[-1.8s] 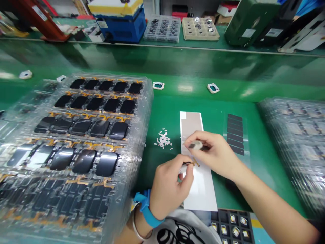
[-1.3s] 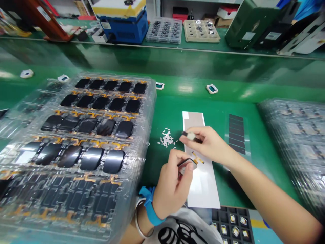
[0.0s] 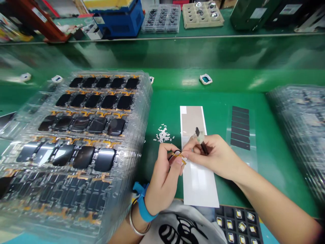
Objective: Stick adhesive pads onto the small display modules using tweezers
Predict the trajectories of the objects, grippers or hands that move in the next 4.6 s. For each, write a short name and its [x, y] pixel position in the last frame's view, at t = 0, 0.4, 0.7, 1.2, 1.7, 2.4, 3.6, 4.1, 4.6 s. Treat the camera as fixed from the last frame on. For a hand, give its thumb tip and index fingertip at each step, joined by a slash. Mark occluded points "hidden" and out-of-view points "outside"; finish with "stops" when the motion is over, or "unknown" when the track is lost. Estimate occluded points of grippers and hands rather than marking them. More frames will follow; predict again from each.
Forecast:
black tweezers with tape wrap: [204, 146] [204, 147] [203, 147] [202, 146] [201, 146] [234, 133] [256, 161] [242, 167] [239, 165]
small display module with orange flex cable: [176, 157] [175, 157] [175, 156] [175, 156] [175, 156] [199, 173] [184, 159] stops
gray square adhesive pad: hidden hidden hidden hidden hidden [193, 150] [198, 160] [187, 162] [186, 162]
left hand: [178, 154]/[177, 157] [178, 154]/[178, 157] [181, 155]/[178, 155] [182, 156]/[176, 154] [179, 153]/[177, 155] [200, 175]/[205, 171] [186, 154]/[186, 152] [181, 156]/[184, 157] [181, 154]/[184, 157]
right hand: [179, 153]/[184, 160] [182, 153]/[185, 159] [182, 152]/[184, 159] [178, 153]/[183, 159] [179, 153]/[182, 158] [223, 130]/[208, 142] [227, 157]/[237, 156] [214, 161]/[223, 162] [213, 160]/[221, 161]

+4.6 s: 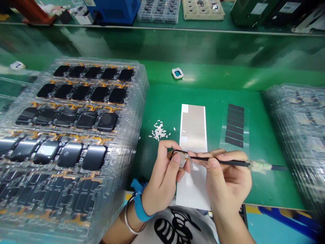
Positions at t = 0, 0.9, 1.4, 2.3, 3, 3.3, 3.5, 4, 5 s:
black tweezers with tape wrap: [236, 163] [236, 162] [235, 162] [271, 152] [292, 180] [291, 180] [295, 179] outside [292, 204]
small display module with orange flex cable: [179, 158] [180, 158] [177, 157] [212, 173] [227, 175] [226, 175] [224, 175] [209, 174] [193, 157]
left hand: [177, 152]/[181, 154] [178, 152]/[180, 155] [180, 151]/[177, 154] [213, 176]/[218, 175] [229, 177]/[233, 176] [227, 178]/[231, 176] [221, 176]/[226, 176] [218, 174]/[223, 175] [190, 157]/[206, 136]
right hand: [209, 158]/[218, 159] [209, 156]/[217, 159] [207, 158]/[216, 158] [241, 149]/[243, 149] [255, 171]/[260, 172] [254, 170]/[257, 171] [260, 168]/[264, 171] [286, 190]/outside [229, 177]/[254, 185]

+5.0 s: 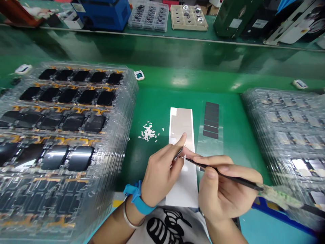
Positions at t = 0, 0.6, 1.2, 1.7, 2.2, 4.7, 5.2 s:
black tweezers with tape wrap: [249, 184] [239, 173] [238, 172] [236, 172] [240, 171] hidden hidden
left hand: [176, 154]/[189, 134] [180, 154]/[185, 133] [177, 153]/[185, 132] [177, 154]/[184, 133] [178, 153]/[187, 135] outside outside
right hand: [205, 168]/[222, 171] [199, 160]/[214, 161] [199, 160]/[214, 160] [195, 161]/[209, 162] [203, 161]/[217, 160] unknown

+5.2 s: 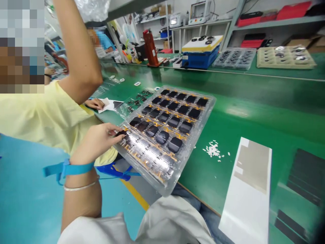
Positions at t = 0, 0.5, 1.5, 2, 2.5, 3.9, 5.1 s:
black tweezers with tape wrap: hidden hidden [252, 193] [248, 152] [261, 159] [264, 183] outside
small display module with orange flex cable: [121, 134] [267, 226] [230, 170] [235, 179] [232, 175] [232, 173] [254, 204]
left hand: [122, 133]/[120, 133] [268, 236]/[271, 237] [234, 170]/[239, 174] [242, 182]/[245, 188] [239, 176]/[238, 178] [236, 172]/[232, 175] [253, 205]/[265, 207]

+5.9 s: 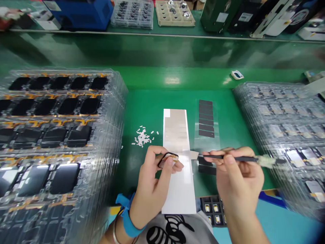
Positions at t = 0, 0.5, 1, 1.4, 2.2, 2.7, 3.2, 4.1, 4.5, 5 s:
black tweezers with tape wrap: [243, 159] [221, 168] [221, 168] [221, 168] [222, 169] [245, 171] [260, 165] [269, 166] [298, 178] [268, 177]
small display module with orange flex cable: [168, 160] [171, 161] [172, 161] [172, 161] [172, 162] [168, 164] [202, 171] [198, 167] [187, 164] [177, 164]
gray square adhesive pad: [193, 155] [175, 162] [175, 162] [175, 163] [175, 164] [170, 165] hidden hidden hidden hidden
left hand: [171, 156]/[169, 159] [169, 153]/[171, 156] [169, 153]/[172, 158] [170, 153]/[172, 157] [170, 154]/[172, 159] [176, 157]/[168, 160] [204, 171]/[208, 171] [201, 168]/[204, 169] [191, 164]/[194, 163] [184, 162]/[187, 166]
right hand: [223, 153]/[226, 155] [201, 161]/[205, 164] [201, 162]/[206, 163] [201, 162]/[206, 163] [201, 163]/[207, 164] [222, 159]/[230, 162] [231, 160]/[237, 161] [240, 160]/[248, 163] [257, 166]/[271, 170] [225, 167]/[244, 170]

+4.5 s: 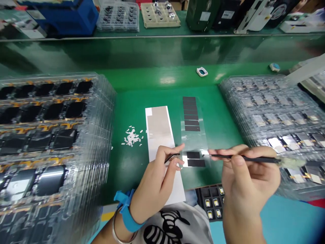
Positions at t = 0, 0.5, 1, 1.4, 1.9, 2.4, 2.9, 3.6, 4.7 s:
black tweezers with tape wrap: [264, 160] [234, 160] [236, 173] [235, 177] [212, 168] [208, 160] [209, 160] [209, 165] [209, 167]
small display module with orange flex cable: [172, 158] [163, 158] [163, 160] [162, 163] [161, 154] [160, 153] [160, 153] [161, 153] [162, 156]
left hand: [175, 158]/[179, 157] [169, 156]/[172, 160] [171, 160]/[179, 147] [167, 160]/[178, 144] [162, 158]/[167, 132] [163, 157]/[166, 132] [162, 156]/[167, 132] [161, 156]/[166, 132] [162, 156]/[168, 134]
right hand: [231, 153]/[243, 155] [202, 156]/[216, 157] [193, 167]/[211, 167] [192, 168]/[211, 171] [180, 163]/[189, 163] [179, 157]/[187, 157] [179, 157]/[188, 157] [177, 160]/[185, 160] [179, 160]/[187, 161]

